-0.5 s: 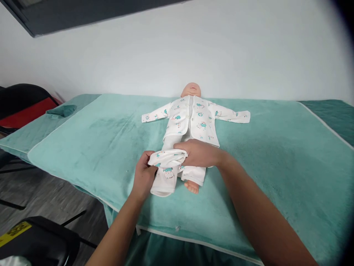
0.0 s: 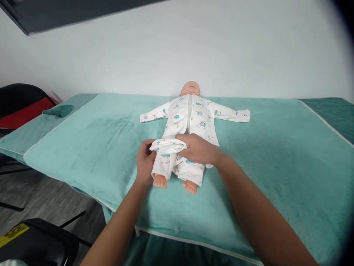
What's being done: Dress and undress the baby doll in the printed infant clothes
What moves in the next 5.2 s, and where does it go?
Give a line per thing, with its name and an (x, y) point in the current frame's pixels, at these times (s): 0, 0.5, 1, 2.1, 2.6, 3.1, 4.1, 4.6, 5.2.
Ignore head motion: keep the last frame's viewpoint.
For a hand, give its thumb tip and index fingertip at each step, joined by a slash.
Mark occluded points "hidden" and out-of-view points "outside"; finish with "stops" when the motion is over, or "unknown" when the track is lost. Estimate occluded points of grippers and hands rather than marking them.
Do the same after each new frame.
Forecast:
white printed baby shirt: (191, 117) (191, 117) (186, 111) (181, 116) (183, 114) stops
left hand: (159, 151)/(156, 143) (162, 157)/(164, 144) (182, 138)/(182, 122) (154, 124)/(152, 122) (147, 120)/(146, 119) (143, 130)/(141, 121) (157, 131)/(159, 127) (158, 122)/(154, 117) (161, 107)/(161, 108)
right hand: (178, 150)/(173, 150) (182, 145)/(183, 139) (187, 135)/(193, 131) (221, 132)/(218, 129) (203, 109)/(200, 105) (204, 111)/(201, 107) (197, 121)/(201, 132) (194, 122)/(199, 133) (193, 121)/(199, 133)

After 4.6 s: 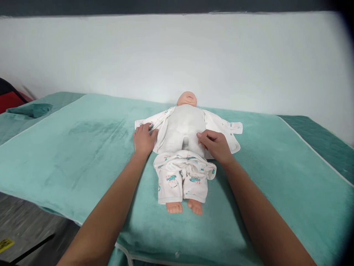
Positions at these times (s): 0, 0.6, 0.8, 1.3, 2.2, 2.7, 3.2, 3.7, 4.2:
white printed baby pants: (184, 175) (184, 175) (184, 175) (184, 175) (183, 174) (187, 176) (186, 165) (187, 161) (185, 165)
left hand: (156, 131)/(152, 125) (160, 115)/(159, 116) (155, 114)/(154, 117) (148, 125)/(145, 125) (166, 149)/(163, 153) (166, 167)/(165, 167) (157, 139)/(155, 142) (164, 125)/(162, 127) (169, 147)/(171, 138)
right hand: (198, 134)/(201, 145) (197, 133)/(201, 145) (197, 133)/(201, 144) (197, 147)/(207, 158) (204, 166)/(208, 161) (212, 148)/(212, 152) (221, 136)/(221, 144) (221, 132)/(219, 137) (206, 152)/(208, 145)

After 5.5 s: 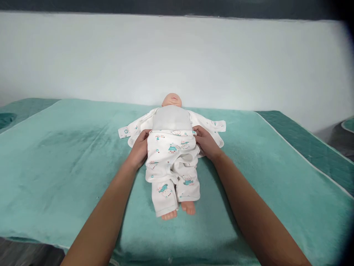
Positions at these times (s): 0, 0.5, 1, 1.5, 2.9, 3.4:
white printed baby pants: (173, 166) (173, 168) (172, 167) (174, 163) (173, 159) (172, 159)
left hand: (157, 137)/(155, 133) (151, 135)/(152, 135) (154, 135)/(152, 136) (156, 125)/(155, 129) (154, 125)/(154, 127) (156, 136)/(156, 135)
right hand: (190, 137)/(193, 133) (193, 136)/(194, 133) (189, 133)/(193, 134) (185, 121)/(188, 126) (185, 119)/(183, 117) (189, 124)/(195, 134)

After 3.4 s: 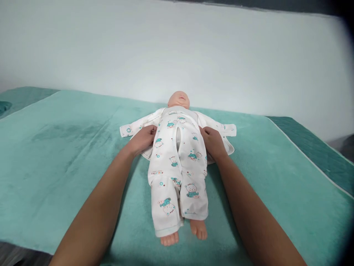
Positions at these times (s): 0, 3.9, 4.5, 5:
left hand: (161, 138)/(161, 136) (169, 138)/(171, 136) (169, 138)/(172, 138) (168, 140)/(169, 141)

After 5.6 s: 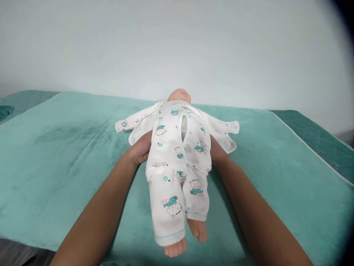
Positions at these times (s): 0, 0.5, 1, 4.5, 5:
white printed baby pants: (179, 163) (179, 163) (179, 161) (187, 164) (187, 166)
left hand: (169, 136)/(170, 135) (164, 134)/(165, 125) (165, 134)/(166, 127) (173, 127)/(173, 122) (173, 125)/(169, 127)
right hand: (190, 143)/(187, 134) (195, 138)/(192, 136) (195, 133)/(193, 125) (204, 121)/(207, 121) (203, 119)/(206, 119)

